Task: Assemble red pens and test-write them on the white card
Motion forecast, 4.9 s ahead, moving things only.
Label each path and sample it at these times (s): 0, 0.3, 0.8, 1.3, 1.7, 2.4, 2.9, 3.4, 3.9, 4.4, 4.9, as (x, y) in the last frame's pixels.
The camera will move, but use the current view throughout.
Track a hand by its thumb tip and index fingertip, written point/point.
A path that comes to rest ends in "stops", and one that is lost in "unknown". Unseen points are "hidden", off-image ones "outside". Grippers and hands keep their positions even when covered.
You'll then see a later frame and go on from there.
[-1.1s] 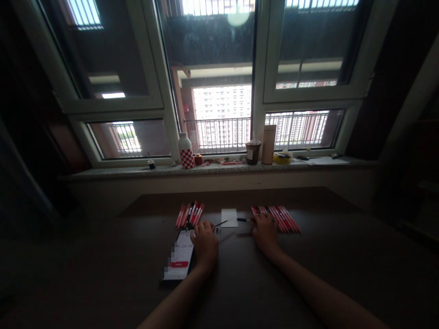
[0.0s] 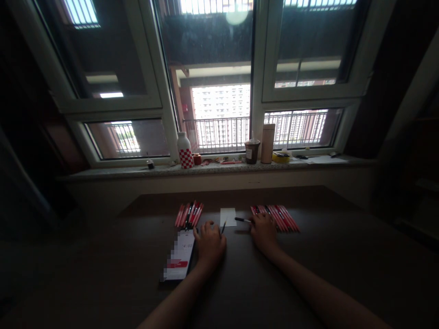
clear pen barrel: (246, 220) (245, 220) (245, 221) (239, 226) (238, 227) (237, 227) (237, 227) (238, 225) stops
black rubber pen grip: (239, 219) (239, 219) (239, 220) (232, 227) (232, 229) (230, 228) (229, 228) (227, 226) (227, 228) stops
right hand: (252, 223)/(249, 221) (252, 223)/(249, 221) (251, 223)/(248, 222) (245, 226)/(241, 224) (243, 228)/(238, 226) (244, 228)/(239, 226) (246, 226)/(240, 225) (248, 225)/(243, 223) stops

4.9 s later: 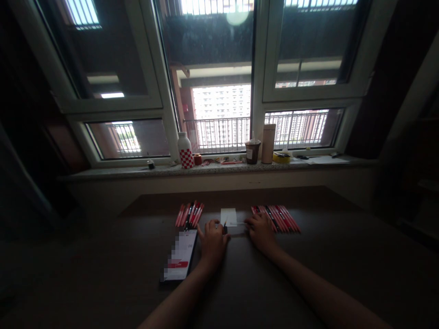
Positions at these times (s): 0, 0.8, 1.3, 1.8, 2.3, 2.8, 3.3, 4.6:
right hand: (248, 225)/(244, 223) (241, 229)/(237, 227) stops

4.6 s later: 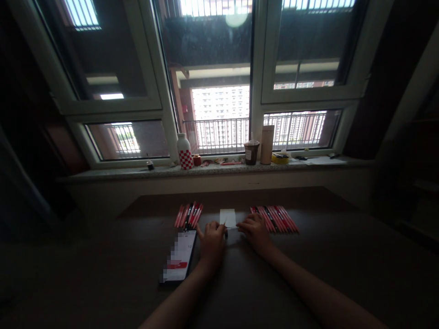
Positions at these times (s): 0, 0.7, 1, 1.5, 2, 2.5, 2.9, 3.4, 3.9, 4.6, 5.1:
left hand: (223, 230)/(226, 230) (223, 230)/(226, 231) (223, 230)/(225, 232) (225, 229)/(226, 228) (224, 230)/(228, 230) (223, 230)/(226, 228) (220, 230)/(225, 224) (227, 231)/(228, 229) (230, 234)/(231, 232) (230, 235)/(230, 230) (234, 237)/(234, 230)

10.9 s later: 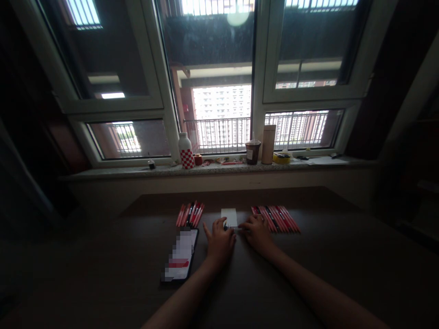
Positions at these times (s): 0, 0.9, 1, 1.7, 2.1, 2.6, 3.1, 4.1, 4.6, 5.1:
left hand: (234, 235)/(235, 232) (232, 236)/(218, 220) (231, 237)/(216, 220) (231, 237)/(213, 225) stops

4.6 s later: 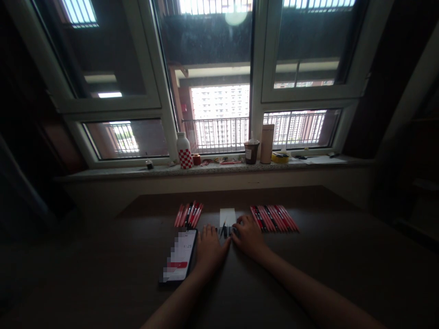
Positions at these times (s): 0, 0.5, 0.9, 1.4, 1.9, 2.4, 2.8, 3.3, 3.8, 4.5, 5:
thin pen ink refill: (223, 228) (223, 228) (223, 228) (223, 228) (223, 228) (227, 229) (231, 230) stops
left hand: (228, 237)/(214, 226) (228, 237)/(213, 226) (227, 238)/(215, 222) (231, 240)/(231, 231) (231, 240)/(234, 233) (233, 236)/(232, 232) (232, 235)/(232, 235) (230, 230)/(231, 230) stops
right hand: (233, 232)/(233, 228) (233, 232)/(234, 230) (237, 227)/(236, 224) (241, 228)/(238, 223) (241, 228)/(239, 223) (242, 226)/(239, 221) (243, 226)/(240, 221) (244, 226)/(242, 225) (242, 226)/(238, 225) (240, 225)/(238, 225) (236, 229)/(235, 227)

